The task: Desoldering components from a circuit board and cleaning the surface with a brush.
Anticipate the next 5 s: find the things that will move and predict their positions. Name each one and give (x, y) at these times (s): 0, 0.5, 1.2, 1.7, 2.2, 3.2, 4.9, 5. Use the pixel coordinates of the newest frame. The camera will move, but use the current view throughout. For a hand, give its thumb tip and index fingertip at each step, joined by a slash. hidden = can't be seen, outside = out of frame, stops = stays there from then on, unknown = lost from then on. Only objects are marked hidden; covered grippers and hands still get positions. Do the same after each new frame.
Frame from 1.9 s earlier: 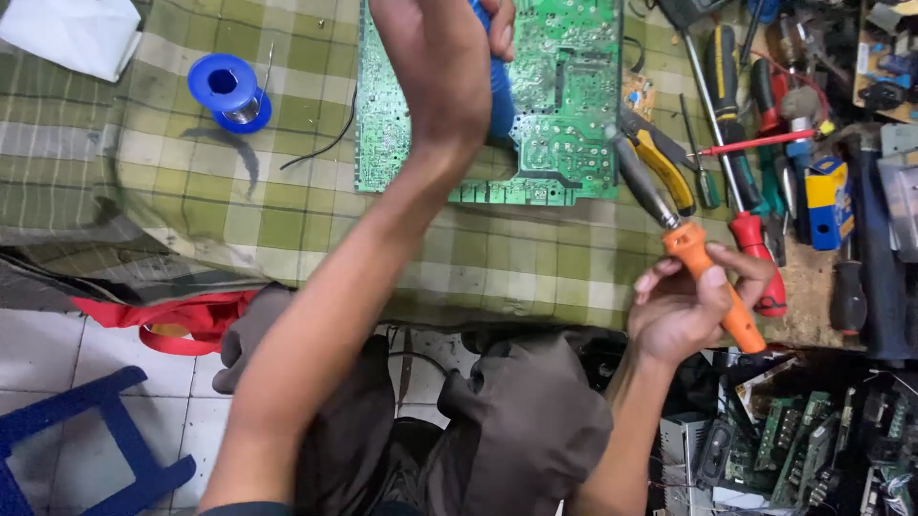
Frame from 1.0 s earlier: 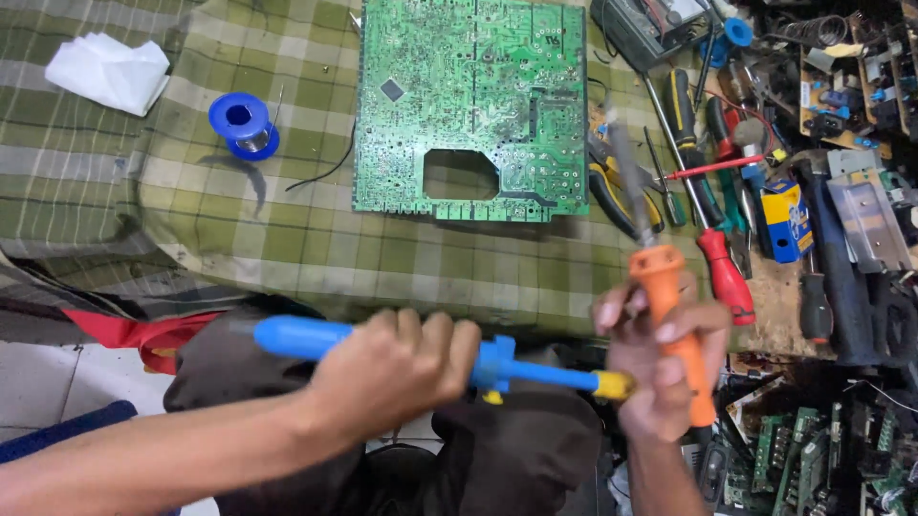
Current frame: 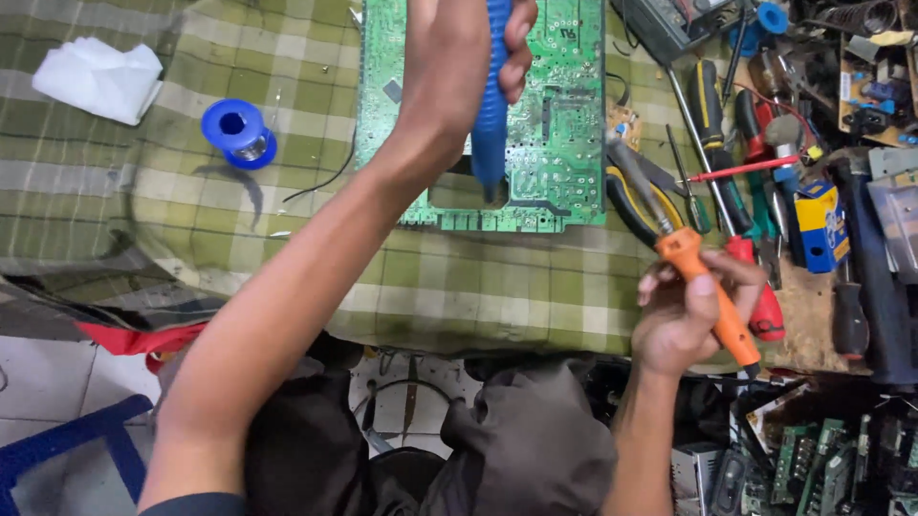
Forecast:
blue desoldering pump: (495, 50) (529, 60) (488, 78) (485, 87) (485, 85) (507, 92) hidden (445, 158)
orange-handled soldering iron: (681, 252) (643, 260) (633, 263) (626, 268) (620, 273) (614, 281) (713, 263) (727, 265)
left hand: outside/(512, 27) outside/(542, 47) (448, 27)/(506, 69) (455, 35)/(495, 71) (457, 39)/(489, 83) (498, 42)/(506, 64) unknown
right hand: (697, 271)/(710, 261) (670, 271)/(674, 275) (658, 274)/(666, 277) (648, 281)/(655, 286) (641, 289)/(648, 293) (630, 302)/(636, 301) (752, 329)/(738, 270) (773, 336)/(752, 278)

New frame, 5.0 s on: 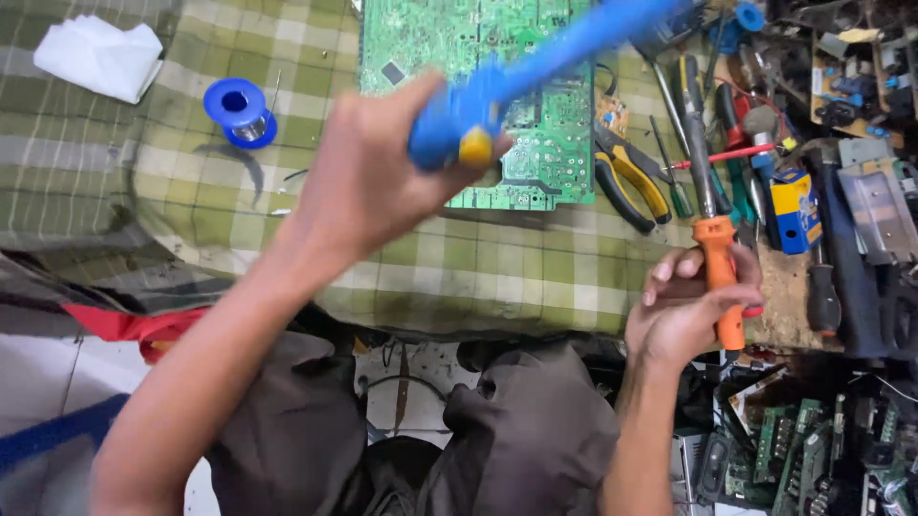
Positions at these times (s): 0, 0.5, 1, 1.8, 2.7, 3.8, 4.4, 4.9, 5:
blue desoldering pump: (459, 122) (434, 319) (404, 324) (359, 188) (331, 148) (278, 132) (284, 114) stops
orange-handled soldering iron: (714, 235) (670, 236) (498, 260) outside outside (854, 12) (845, 7) stops
large green and tan circuit board: (473, 64) (473, 64) (473, 64) (473, 64) (473, 64) (473, 64) (473, 64) (486, 48) (501, 21)
left hand: (501, 161)/(461, 145) (431, 290)/(426, 298) (446, 286)/(427, 324) (417, 209)/(361, 183) (369, 147)/(340, 113) (401, 147)/(339, 96) (497, 228)/(485, 160) (525, 126)/(479, 105) (542, 75)/(485, 64)
right hand: (756, 297)/(737, 248) (684, 330)/(665, 299) (507, 329)/(507, 327) outside outside (871, 9)/(866, 12) (594, 85)/(601, 101) (662, 53)/(635, 57) (661, 56)/(650, 60)

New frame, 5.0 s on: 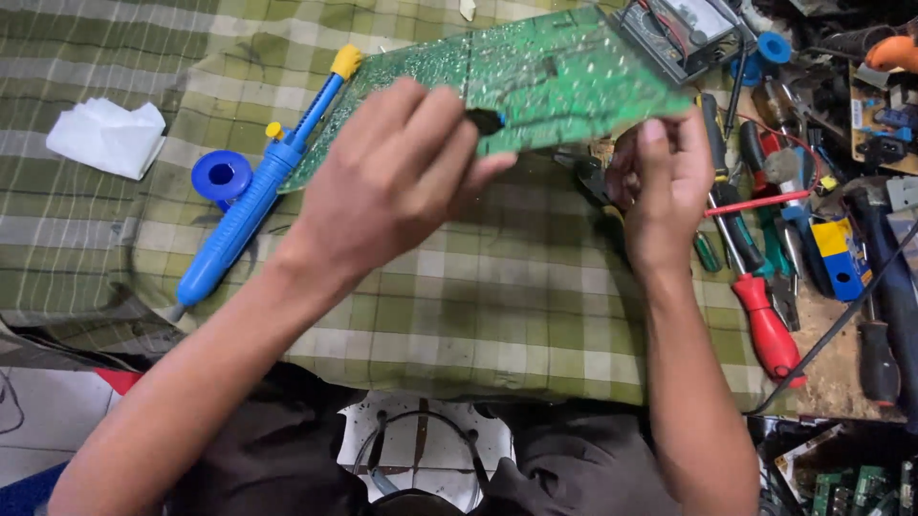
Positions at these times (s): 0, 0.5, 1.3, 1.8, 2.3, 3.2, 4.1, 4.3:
large green and tan circuit board: (480, 89) (497, 86) (496, 109) (478, 107) (468, 99) (480, 77) (491, 91) (488, 94)
yellow and black pliers: (602, 193) (602, 193) (602, 193) (619, 213) (614, 211) (540, 201) (552, 193) (548, 192)
left hand: (512, 162)/(452, 149) (545, 165)/(472, 157) (543, 194)/(470, 186) (488, 189)/(433, 177) (470, 181)/(416, 171) (503, 142)/(435, 147) (512, 156)/(445, 157) (507, 161)/(443, 160)
right hand: (654, 125)/(646, 125) (552, 169)/(548, 179) (552, 185)/(562, 195) (621, 192)/(628, 189) (605, 229)/(633, 214) (543, 211)/(540, 203) (550, 206)/(565, 207) (544, 208)/(559, 205)

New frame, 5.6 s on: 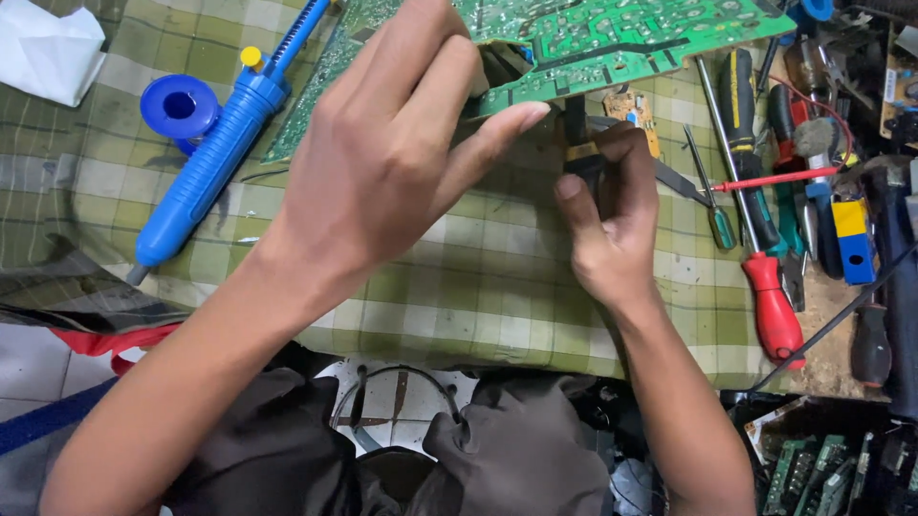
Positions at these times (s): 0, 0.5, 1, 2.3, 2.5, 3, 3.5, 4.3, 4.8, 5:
large green and tan circuit board: (502, 26) (509, 30) (500, 36) (509, 38) (515, 38) (512, 37) (517, 38) (477, 133) (469, 135) (468, 127)
yellow and black pliers: (581, 152) (583, 153) (578, 156) (591, 157) (611, 152) (595, 156) (683, 139) (673, 161) (703, 129) (688, 114)
left hand: (540, 105)/(449, 105) (546, 118)/(457, 115) (538, 129)/(450, 125) (542, 116)/(471, 106) (544, 122)/(467, 111) (551, 118)/(472, 107) (542, 130)/(460, 115) (475, 289)/(471, 238) (479, 287)/(453, 239) (478, 287)/(453, 240)
right hand: (570, 174)/(591, 171) (578, 177)/(582, 165) (573, 178)/(585, 174) (584, 175)/(605, 177) (602, 170)/(624, 175) (587, 175)/(608, 180) (675, 161)/(686, 160) (665, 176)/(689, 186) (686, 133)/(720, 155) (669, 120)/(702, 137)

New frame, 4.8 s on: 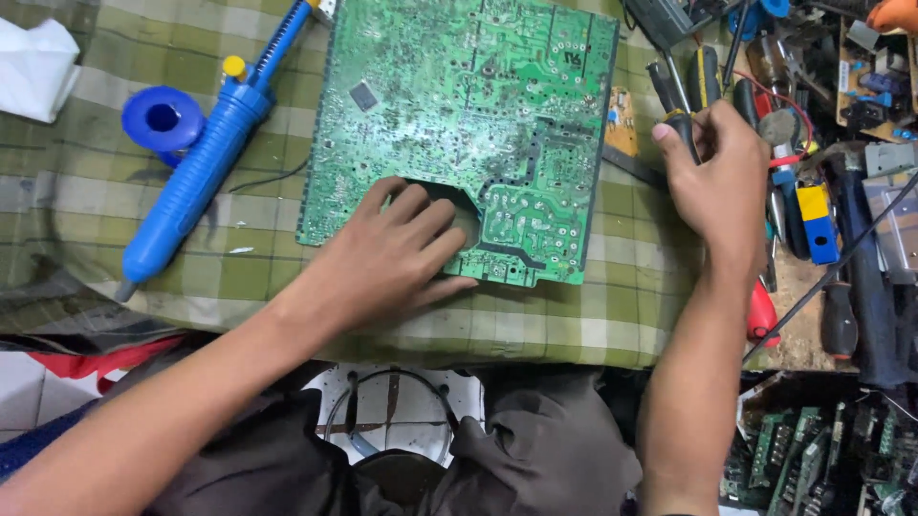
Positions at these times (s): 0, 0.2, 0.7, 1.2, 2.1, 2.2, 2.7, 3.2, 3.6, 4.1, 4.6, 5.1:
large green and tan circuit board: (459, 136) (458, 129) (462, 125) (469, 129) (460, 110) (428, 113) (431, 149) (424, 149) (422, 147) (424, 151) (420, 154) (459, 163)
yellow and black pliers: (678, 122) (664, 108) (682, 106) (679, 157) stops
small tan circuit board: (620, 122) (620, 122) (620, 122) (620, 122) (623, 145) (616, 140) (606, 112) (604, 111) (604, 111) (615, 125) (590, 130) (645, 111)
left hand: (476, 284)/(448, 238) (475, 283)/(449, 239) (482, 277)/(439, 242) (484, 277)/(444, 243) outside/(289, 21) (245, 2)/(300, 57) (346, 89)/(283, 132) (358, 122)/(279, 120) (362, 128)/(279, 118) (318, 131)/(270, 173) (298, 119)/(256, 184) (371, 153)/(326, 185)
right hand: (663, 126)/(696, 146) (647, 114)/(678, 129) (666, 108)/(702, 114) (613, 65)/(614, 57) (724, 20)/outside (720, 64)/outside (809, 50)/(793, 65) (687, 81)/(702, 36) (666, 64)/outside (658, 199)/(652, 192) (609, 96)/(581, 54) (748, 128)/(748, 95)

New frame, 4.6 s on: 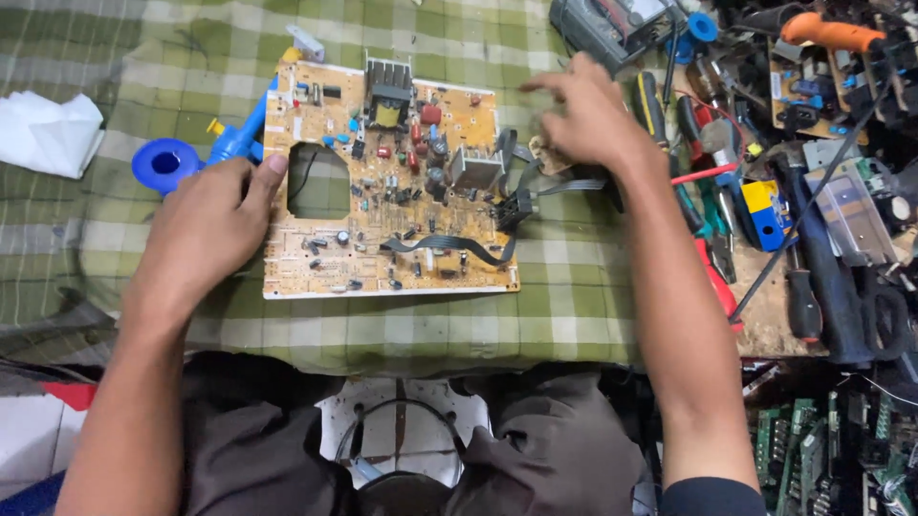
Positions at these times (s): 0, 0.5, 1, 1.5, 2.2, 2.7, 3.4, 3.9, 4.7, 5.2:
large green and tan circuit board: (387, 183) (420, 189) (437, 200) (430, 202) (405, 208) (402, 209) (412, 199) (400, 201) (389, 192) (389, 192)
blue-handled brush: (724, 169) (724, 169) (724, 169) (724, 169) (724, 169) (737, 147) (766, 141) (546, 193) (405, 201) (395, 217)
red test probe: (703, 173) (703, 173) (703, 173) (703, 173) (703, 173) (700, 174) (735, 119) (677, 142) (546, 193) (546, 193)
small tan circuit board: (545, 155) (590, 134) stops
left hand: (281, 162)/(249, 218) (342, 184)/(309, 215) (350, 173)/(303, 224) (361, 182)/(327, 228) (335, 203)/(305, 235) (333, 231)/(291, 260) (352, 241)/(305, 260) (328, 335)/(311, 201) (336, 332)/(307, 239) (335, 338)/(304, 247)
right hand: (547, 125)/(520, 92) (666, 142)/(665, 115) (757, 184)/(750, 174) (706, 149)/(731, 149) (735, 182)/(756, 172) (727, 169)/(752, 157) (749, 152)/(791, 154) (568, 203)/(558, 177) (406, 190)/(394, 203) (400, 225)/(382, 217)

